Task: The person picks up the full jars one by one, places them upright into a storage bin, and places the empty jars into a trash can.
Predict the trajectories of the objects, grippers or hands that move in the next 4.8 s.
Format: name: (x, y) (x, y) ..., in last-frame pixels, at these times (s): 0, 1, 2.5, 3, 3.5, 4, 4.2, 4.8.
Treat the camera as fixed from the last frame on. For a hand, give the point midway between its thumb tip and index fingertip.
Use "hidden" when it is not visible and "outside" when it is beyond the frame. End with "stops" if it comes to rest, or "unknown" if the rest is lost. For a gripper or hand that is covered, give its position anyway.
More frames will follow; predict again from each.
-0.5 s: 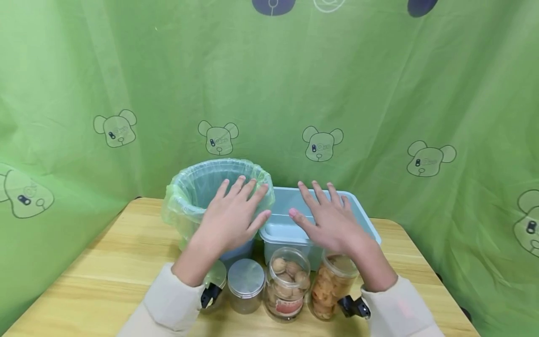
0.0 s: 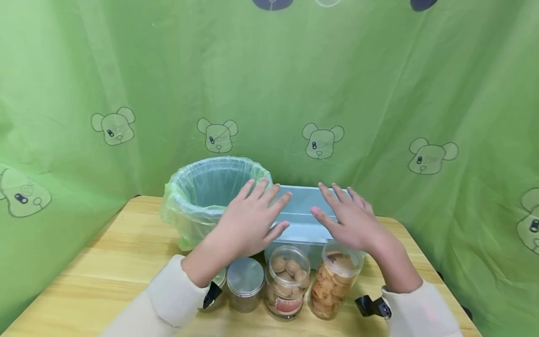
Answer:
clear jar of walnuts with red label: (287, 283) (287, 283) (287, 283) (292, 290) (290, 291) (292, 291) (293, 285) (298, 264)
left hand: (304, 208) (322, 264) (317, 277) (316, 279) (316, 282) (317, 278) (319, 271) (323, 248)
right hand: (329, 196) (371, 209) (379, 220) stops

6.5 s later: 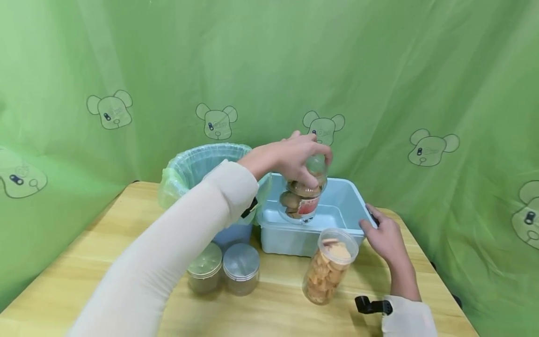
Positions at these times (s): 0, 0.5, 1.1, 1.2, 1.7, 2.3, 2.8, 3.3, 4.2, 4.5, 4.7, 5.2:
clear jar of walnuts with red label: (304, 189) (298, 193) (298, 205) (299, 206) (300, 211) stops
left hand: (333, 177) (329, 181) (327, 197) (326, 199) (326, 207) (327, 213) (326, 212) (333, 209) (358, 227) (365, 244) (368, 254) (366, 261)

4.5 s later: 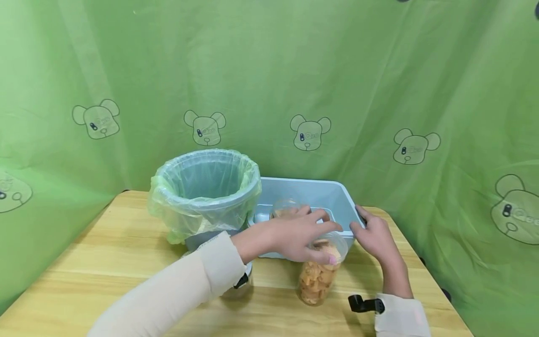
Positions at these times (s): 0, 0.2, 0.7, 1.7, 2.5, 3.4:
tall clear jar of orange biscuits: (321, 271) (321, 271) (321, 271) (322, 268) (337, 248) (328, 194)
left hand: (353, 242) (356, 252) (354, 259) (349, 261) (364, 235) (354, 178)

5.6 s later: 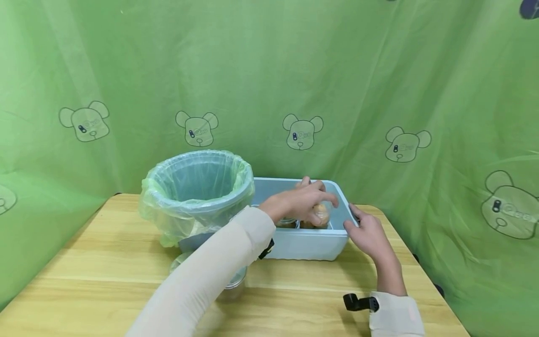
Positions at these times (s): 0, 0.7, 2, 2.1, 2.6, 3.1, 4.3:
left hand: (342, 214) (343, 213) (325, 194) (318, 191) (271, 174) (217, 161) (168, 178)

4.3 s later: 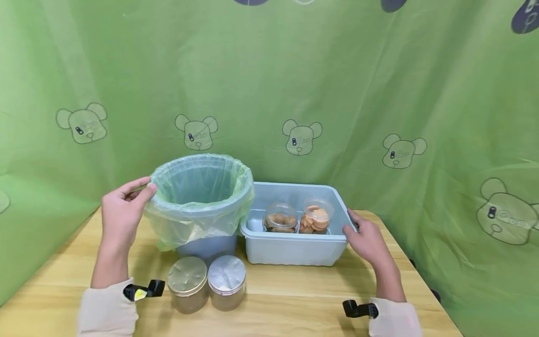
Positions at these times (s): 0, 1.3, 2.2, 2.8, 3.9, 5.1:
empty jar with silver lid: (227, 282) (227, 282) (227, 282) (228, 282) (223, 225) (198, 170)
right hand: (359, 215) (282, 218) (229, 278) (232, 281) (224, 219) (204, 172)

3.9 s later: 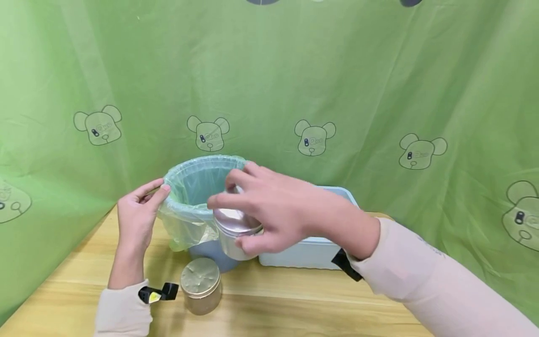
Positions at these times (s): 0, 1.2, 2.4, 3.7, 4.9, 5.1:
empty jar with silver lid: (237, 229) (211, 172) hidden hidden hidden hidden
right hand: (238, 223) (216, 174) (202, 197) (199, 283) (203, 289) (206, 293)

